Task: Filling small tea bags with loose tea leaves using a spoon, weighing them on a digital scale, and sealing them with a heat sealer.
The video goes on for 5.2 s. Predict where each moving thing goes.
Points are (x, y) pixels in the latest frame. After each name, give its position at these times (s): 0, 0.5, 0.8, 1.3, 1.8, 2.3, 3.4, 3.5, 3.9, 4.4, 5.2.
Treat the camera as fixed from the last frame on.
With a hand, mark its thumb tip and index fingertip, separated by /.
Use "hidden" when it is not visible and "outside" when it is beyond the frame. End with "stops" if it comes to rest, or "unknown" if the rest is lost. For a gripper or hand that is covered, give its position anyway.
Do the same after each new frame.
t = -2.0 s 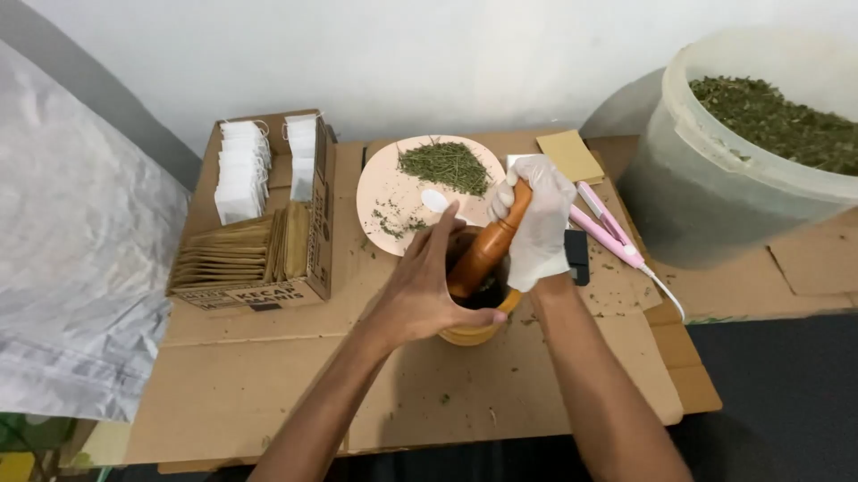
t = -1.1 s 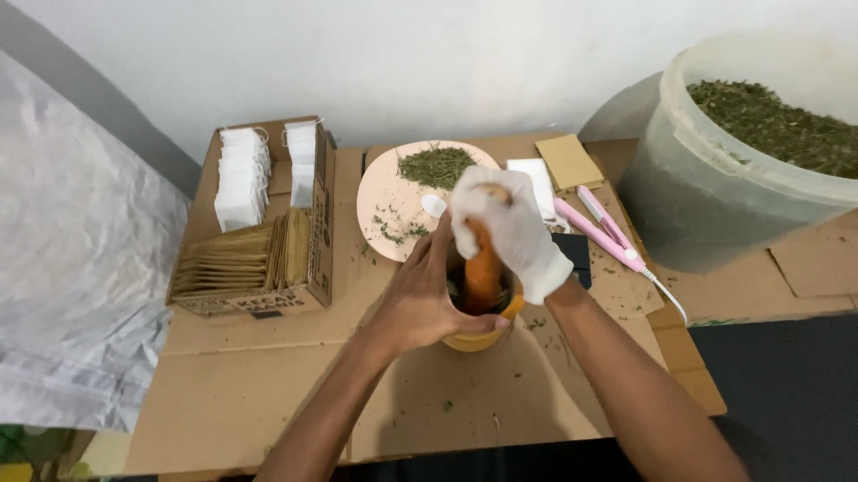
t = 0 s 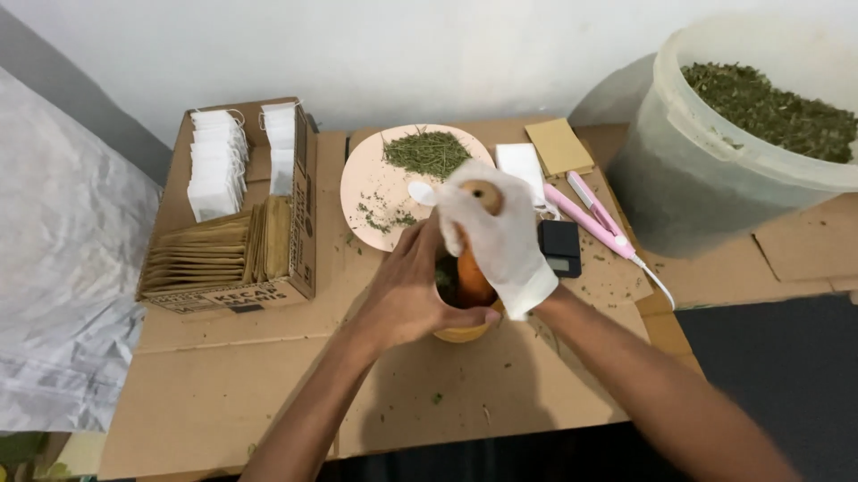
wooden pestle: (475, 250) (489, 232) (473, 247) (462, 275) (467, 246) (480, 266) (495, 246) (488, 244) (468, 252) (490, 236) (516, 275)
right hand: (441, 193)/(444, 215) (497, 159)/(489, 167) (475, 165)/(471, 184) (442, 220)/(454, 244) (447, 182)/(450, 199) (491, 200)/(487, 224) (508, 171)/(508, 185) (512, 164)/(499, 190) (442, 177)/(443, 197) (513, 145)/(505, 163) (445, 226)/(445, 228)

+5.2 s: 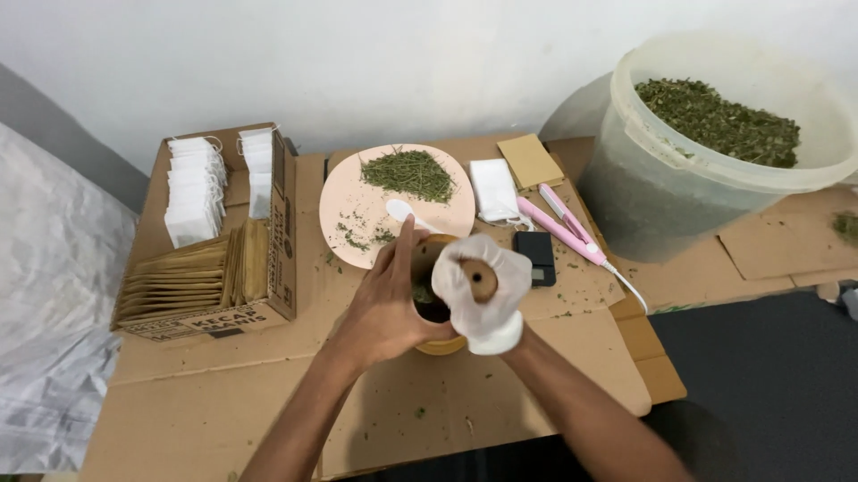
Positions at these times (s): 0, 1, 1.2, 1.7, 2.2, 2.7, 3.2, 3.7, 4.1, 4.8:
wooden pestle: (469, 281) (452, 255) (428, 266) (334, 173) (308, 244) (308, 264) stops
yellow wooden mortar: (438, 297) (442, 297) (442, 297) (437, 292) (437, 292) (437, 292) (373, 334) (259, 347) stops
pink plate with tea leaves: (397, 208) (397, 208) (397, 208) (397, 208) (397, 208) (397, 208) (397, 208) (397, 208) (401, 208) (434, 289)
left hand: (465, 333)/(409, 219) (473, 329)/(420, 232) (486, 319)/(439, 229) (395, 210)/(340, 157) (327, 263)/(307, 236) (369, 259)/(366, 241) (385, 390)/(319, 301) (332, 379)/(304, 316) (383, 277)/(387, 247) (413, 372)/(414, 353)
right hand: (418, 240)/(419, 242) (451, 182)/(451, 192) (408, 183)/(410, 205) (350, 206)/(361, 160) (397, 245)/(414, 231) (466, 223)/(466, 207) (409, 368)/(403, 321) (382, 311)/(368, 283) (460, 241)/(473, 241) (503, 329)/(521, 293)

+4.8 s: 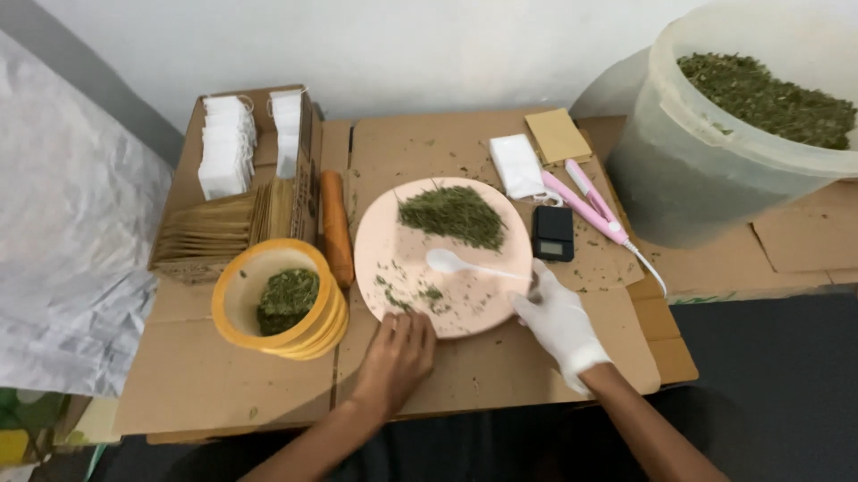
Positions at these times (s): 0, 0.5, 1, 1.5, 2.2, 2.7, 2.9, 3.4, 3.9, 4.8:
yellow wooden mortar: (280, 300) (280, 300) (276, 300) (369, 215) (398, 228) (391, 231) (394, 233) (398, 236) (407, 238) (409, 237)
pink plate with tea leaves: (444, 257) (446, 279) stops
white plastic spoon: (473, 268) (473, 268) (473, 268) (473, 268) (473, 268) (489, 273) (459, 239) (432, 251) (442, 251) (442, 265)
left hand: (418, 336)/(421, 318) (398, 306)/(382, 276) (271, 300)/(217, 266) (421, 276)/(313, 162) (437, 282)/(394, 186) (426, 284)/(405, 201) (423, 292)/(409, 206) (427, 293)/(415, 212) (435, 291)/(429, 220) (418, 306)/(440, 232)
right hand: (510, 300)/(531, 267) (468, 275)/(489, 229) (287, 268)/(301, 249) (415, 200)/(409, 187) (457, 245)/(474, 245) (503, 288)/(509, 272) (474, 255)/(468, 237) (431, 260)/(432, 248) (453, 266)/(452, 243) (453, 276)/(448, 258)

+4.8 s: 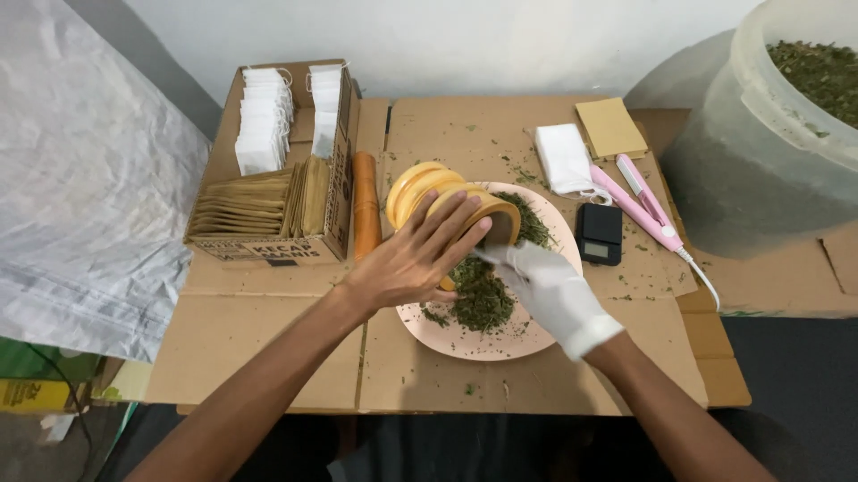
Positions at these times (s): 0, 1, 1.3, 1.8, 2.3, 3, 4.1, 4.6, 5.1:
white plastic spoon: (488, 257) (496, 245) (483, 263) (491, 270) (492, 252) (487, 270) (516, 255) (516, 268) (522, 259)
right hand: (497, 269)/(492, 250) (526, 305)/(498, 245) (483, 274)/(487, 264) (510, 278)/(485, 265) (505, 263)/(515, 240) (504, 278)/(489, 264) (513, 266)/(521, 250) (536, 285)/(517, 267) (544, 278)/(523, 254)

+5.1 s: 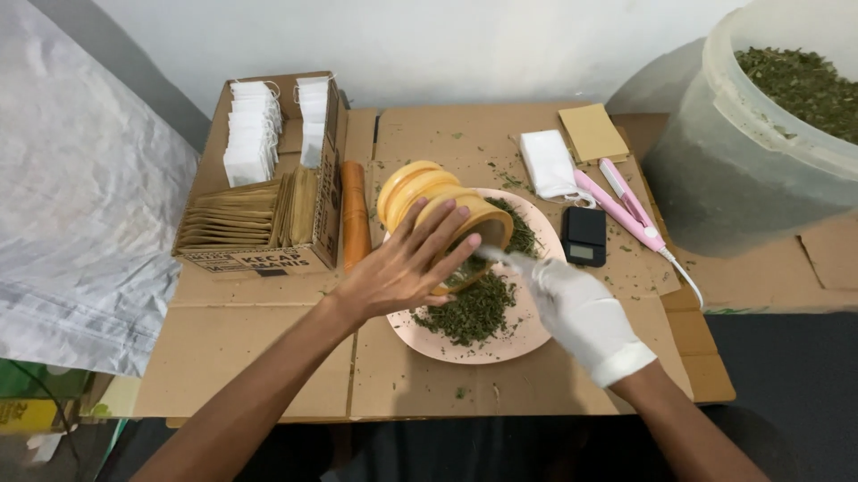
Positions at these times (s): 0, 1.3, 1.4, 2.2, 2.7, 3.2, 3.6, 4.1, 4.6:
yellow wooden mortar: (444, 224) (451, 223) (453, 227) (446, 225) (445, 227) (441, 221) (426, 158) (340, 253) (277, 290)
white plastic spoon: (508, 260) (505, 266) (494, 251) (491, 281) (511, 283) (502, 292) (520, 283) (514, 280) (527, 273)
left hand: (456, 295)/(479, 237) (459, 295)/(479, 246) (459, 296)/(480, 253) (460, 294)/(478, 245) (458, 290)/(470, 241) (456, 284)/(447, 214) (462, 207)/(358, 110) (381, 287)/(262, 218) (323, 303)/(206, 267)
right hand: (530, 279)/(510, 255) (530, 278)/(535, 262) (498, 266)/(515, 256) (511, 290)/(487, 260) (541, 311)/(513, 278) (522, 310)/(515, 302) (547, 299)/(530, 294) (523, 301)/(524, 288) (534, 296)/(533, 284)

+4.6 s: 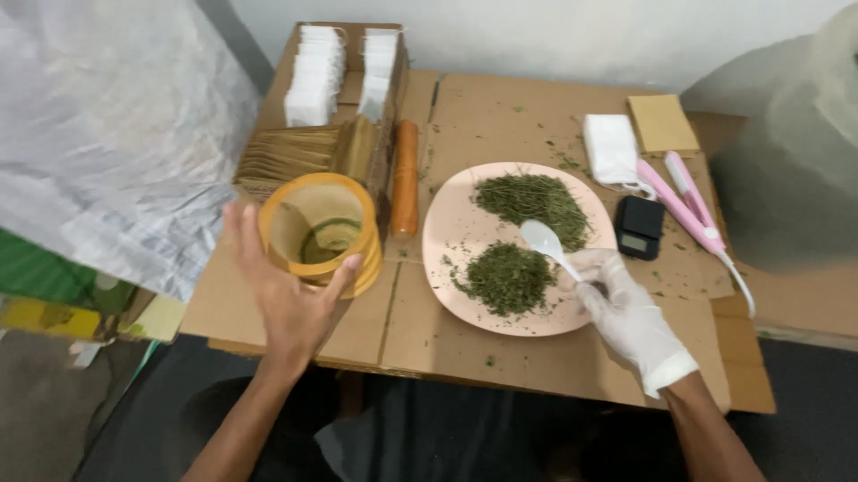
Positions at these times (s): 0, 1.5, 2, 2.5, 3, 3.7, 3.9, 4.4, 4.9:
white plastic spoon: (560, 258) (558, 274) (592, 274) (593, 280) (582, 288) (590, 263) (617, 243) (587, 273) (572, 278)
left hand: (358, 260)/(252, 208) (447, 242)/(455, 228) (447, 243)/(456, 230) stops
right hand: (565, 283)/(565, 270) (579, 301)/(566, 280) (605, 272)/(604, 265) (612, 272)/(607, 277) (599, 277)/(597, 279) (621, 258)/(612, 256) (619, 253)/(619, 240) (601, 270)/(593, 271) (587, 273)/(583, 273)

